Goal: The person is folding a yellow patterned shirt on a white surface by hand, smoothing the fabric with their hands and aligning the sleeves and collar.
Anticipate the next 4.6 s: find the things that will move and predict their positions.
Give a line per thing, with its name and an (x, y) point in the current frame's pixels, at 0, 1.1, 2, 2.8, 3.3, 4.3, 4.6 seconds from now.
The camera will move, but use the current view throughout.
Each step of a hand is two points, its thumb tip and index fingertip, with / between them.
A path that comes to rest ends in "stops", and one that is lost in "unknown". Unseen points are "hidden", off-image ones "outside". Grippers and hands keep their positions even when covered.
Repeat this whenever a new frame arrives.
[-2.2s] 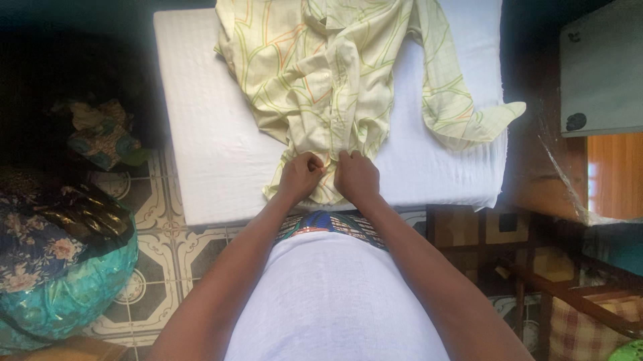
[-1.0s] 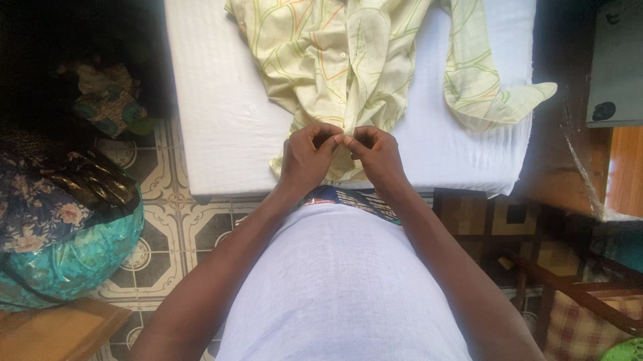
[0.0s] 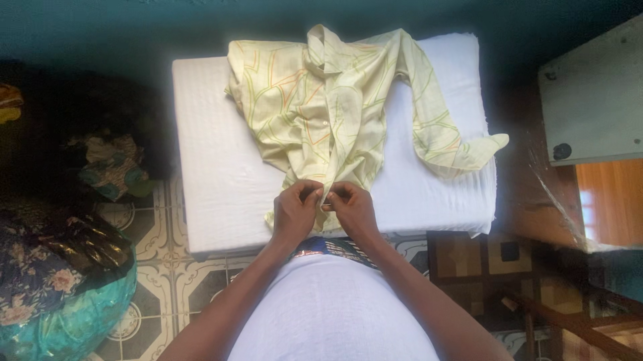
left hand: (319, 190)/(319, 187) (314, 192)/(313, 192) (325, 204)/(324, 199) (318, 172)/(310, 168) (314, 185)/(317, 180) (304, 175)/(304, 173) (312, 177)/(314, 174)
right hand: (329, 194)/(328, 191) (322, 196)/(323, 197) (331, 188)/(341, 177) (321, 192)/(326, 181) (320, 188)/(324, 180) (348, 184)/(348, 170) (362, 168)/(353, 169)

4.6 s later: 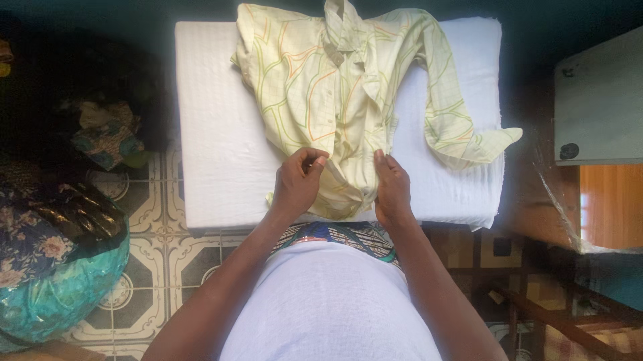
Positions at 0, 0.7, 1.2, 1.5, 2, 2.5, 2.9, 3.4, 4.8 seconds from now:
left hand: (323, 159)/(324, 156) (324, 156)/(323, 156) (327, 156)/(327, 156) (331, 158)/(330, 158) (335, 167)/(333, 165) (338, 172)/(331, 164) (340, 179)/(334, 175) (337, 194)/(333, 195) (303, 149)/(303, 140)
right hand: (375, 154)/(364, 153) (330, 159)/(337, 160) (338, 161)/(337, 160) (339, 166)/(337, 162) (339, 169)/(342, 168) (347, 175)/(343, 178) (349, 186)/(350, 185) (330, 166)/(346, 149) (342, 163)/(345, 158)

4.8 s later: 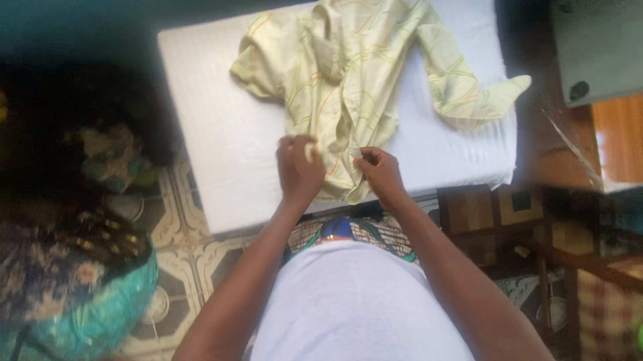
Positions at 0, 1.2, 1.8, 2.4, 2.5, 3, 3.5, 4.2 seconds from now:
left hand: (315, 155)/(313, 145) (330, 162)/(328, 165) (343, 157)/(339, 155) (337, 154)/(336, 149) (337, 153)/(334, 149) (337, 153)/(336, 149) (336, 149)/(335, 149) (345, 171)/(340, 170)
right hand: (356, 160)/(357, 154) (335, 149)/(340, 152) (353, 148)/(352, 145) (340, 154)/(344, 153) (342, 155)/(343, 153) (346, 155)/(345, 151) (343, 154)/(349, 152) (353, 155)/(363, 142)

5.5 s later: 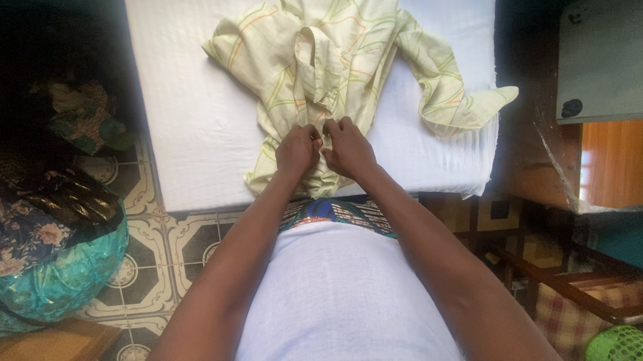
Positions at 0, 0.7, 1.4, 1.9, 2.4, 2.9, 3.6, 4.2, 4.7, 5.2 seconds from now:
yellow patterned long-sleeve shirt: (321, 84) (325, 84) (324, 92) (324, 91) (324, 94) (324, 94) (325, 94) (322, 101) stops
left hand: (321, 141)/(316, 140) (320, 138)/(314, 138) (323, 137)/(320, 139) (323, 136)/(320, 140) (325, 139)/(327, 143) (328, 134)/(330, 141) (331, 136)/(336, 142) (330, 161)/(321, 165) (330, 173)/(321, 173) (328, 177)/(322, 177)
right hand: (325, 151)/(330, 131) (334, 134)/(337, 134) (336, 138)/(332, 138) (337, 138)/(332, 137) (333, 149)/(332, 140) (335, 145)/(338, 141) (338, 144)/(342, 140) (345, 157)/(351, 152) (343, 146)/(331, 123) (337, 135)/(339, 127)

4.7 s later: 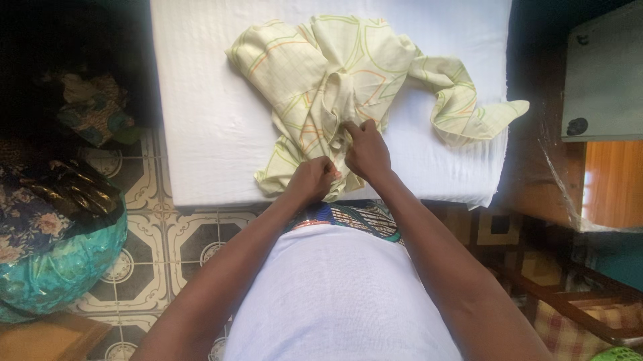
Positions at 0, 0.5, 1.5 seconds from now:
right hand: (354, 148)/(344, 124) (348, 136)/(351, 129) (335, 145)/(338, 139)

